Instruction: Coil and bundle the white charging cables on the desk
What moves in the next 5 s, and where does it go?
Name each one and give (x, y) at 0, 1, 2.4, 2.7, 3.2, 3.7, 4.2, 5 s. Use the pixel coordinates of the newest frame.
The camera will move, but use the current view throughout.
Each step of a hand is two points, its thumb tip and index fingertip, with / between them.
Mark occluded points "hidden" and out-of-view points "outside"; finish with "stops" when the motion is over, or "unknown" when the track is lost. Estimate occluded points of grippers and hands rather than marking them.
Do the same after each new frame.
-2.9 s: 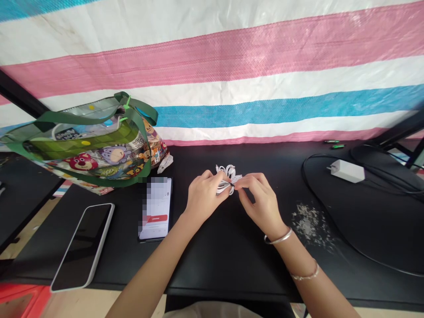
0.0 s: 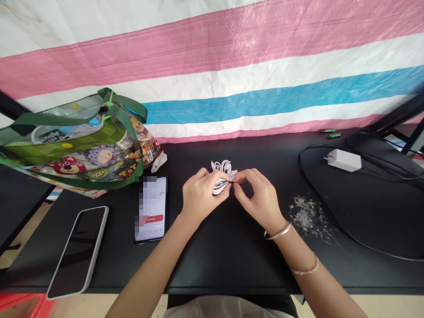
black twist tie: (231, 182) (232, 181) (235, 181) (237, 181) (239, 180) (242, 177) (236, 178) (230, 181)
left hand: (222, 180)/(225, 181) (222, 179)/(226, 181) (226, 185)/(232, 180) (227, 184)/(232, 179) (229, 185)/(234, 181) (229, 183)/(232, 185) (226, 185)/(231, 178) (221, 182)/(226, 178)
right hand: (238, 181)/(233, 185) (239, 183)/(234, 186) (244, 177)/(238, 179) (246, 176)/(239, 179) (247, 176)/(240, 179) (248, 175)/(242, 176) (243, 175)/(235, 181) (231, 180)/(230, 180)

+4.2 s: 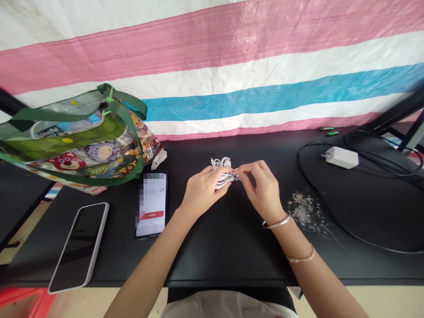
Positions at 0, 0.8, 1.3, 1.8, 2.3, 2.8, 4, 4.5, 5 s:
black twist tie: (236, 174) (230, 176) (230, 177) (230, 176) (228, 177) (230, 178) (229, 180) (230, 177) (233, 175)
left hand: (226, 181)/(231, 174) (221, 178)/(225, 174) (222, 179)/(225, 175) (221, 179)/(226, 176) (221, 179)/(227, 175) (222, 180)/(227, 177) (224, 185)/(225, 181) (224, 181)/(224, 180) (222, 180)/(227, 177)
right hand: (242, 171)/(235, 177) (230, 176)/(230, 176) (233, 174)/(231, 178) (235, 172)/(230, 177) (233, 177)/(229, 177) (235, 174)/(233, 180) (231, 175)/(229, 181) (230, 175)/(231, 183) (239, 170)/(233, 177)

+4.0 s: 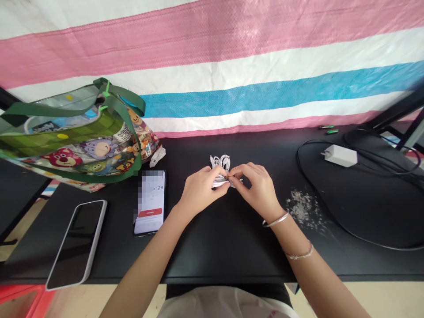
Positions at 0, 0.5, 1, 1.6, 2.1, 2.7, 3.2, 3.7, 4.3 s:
white charging cable: (222, 180) (222, 179) (221, 177) (224, 170) (219, 166) (231, 172) (231, 172) (231, 172) (230, 176)
black twist tie: (228, 178) (229, 174) (232, 172) (256, 161) (246, 164) hidden hidden hidden hidden
left hand: (223, 183)/(225, 179) (223, 179)/(223, 178) (221, 178)/(226, 175) (220, 170)/(225, 167) (215, 167)/(220, 164) (231, 184)/(233, 166) (225, 175)/(230, 173) (220, 175)/(226, 173) (233, 187)/(231, 171)
right hand: (230, 173)/(228, 179) (230, 173)/(230, 181) (238, 168)/(232, 174) (259, 159)/(253, 161) (252, 165)/(244, 164) (235, 156)/(236, 158) (237, 166)/(239, 163) (241, 162)/(235, 163) (230, 170)/(233, 166)

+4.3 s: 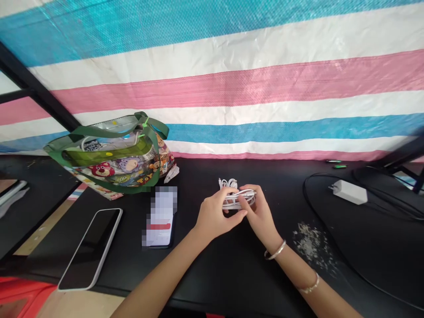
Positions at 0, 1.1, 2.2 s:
left hand: (240, 211)/(239, 195) (240, 214)/(243, 197) (229, 192)/(234, 193)

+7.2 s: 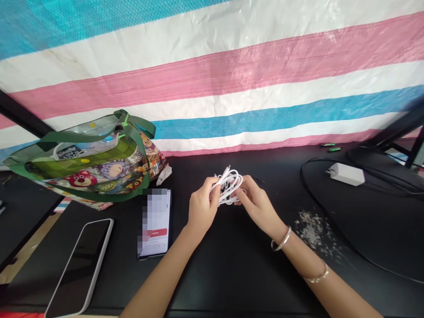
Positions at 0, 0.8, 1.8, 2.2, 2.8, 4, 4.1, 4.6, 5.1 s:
white charging cable: (227, 185) (234, 188) (234, 193) (228, 189) (231, 189) (230, 191) (230, 191) (230, 189) (231, 194)
left hand: (217, 185)/(221, 186) (222, 189)/(228, 185) (223, 189)/(230, 188) (217, 184)/(227, 184) (222, 187)/(228, 183) (221, 187)/(225, 189) (221, 186)/(225, 189) (218, 185)/(225, 183) (236, 201)/(234, 184)
right hand: (232, 187)/(231, 187) (234, 188)/(234, 182) (235, 186)/(234, 189) (239, 182)/(232, 186) (245, 180)/(232, 177) (244, 181)/(234, 182) (244, 181)/(234, 182) (243, 180)/(237, 180) (244, 185)/(237, 182)

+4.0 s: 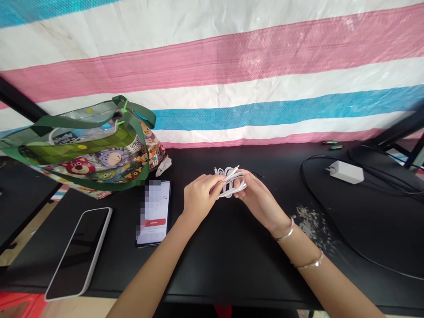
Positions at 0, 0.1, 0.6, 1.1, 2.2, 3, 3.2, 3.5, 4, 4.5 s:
white charging cable: (230, 184) (230, 184) (230, 182) (230, 186) (231, 180) (229, 180) (229, 182) (228, 182) (228, 181) (222, 178)
left hand: (221, 179)/(225, 182) (221, 179)/(224, 181) (218, 177)/(225, 176) (235, 194)/(234, 177) (231, 185)/(233, 176) (233, 187)/(229, 177) (231, 183)/(227, 181) (224, 172)/(220, 178) (220, 171)/(217, 176) (207, 164)/(209, 167)
right hand: (245, 174)/(234, 175) (245, 173)/(234, 175) (245, 172)/(238, 173) (245, 177)/(237, 174) (236, 182)/(235, 178) (239, 179)/(230, 175) (240, 178)/(229, 176) (245, 174)/(235, 173) stops

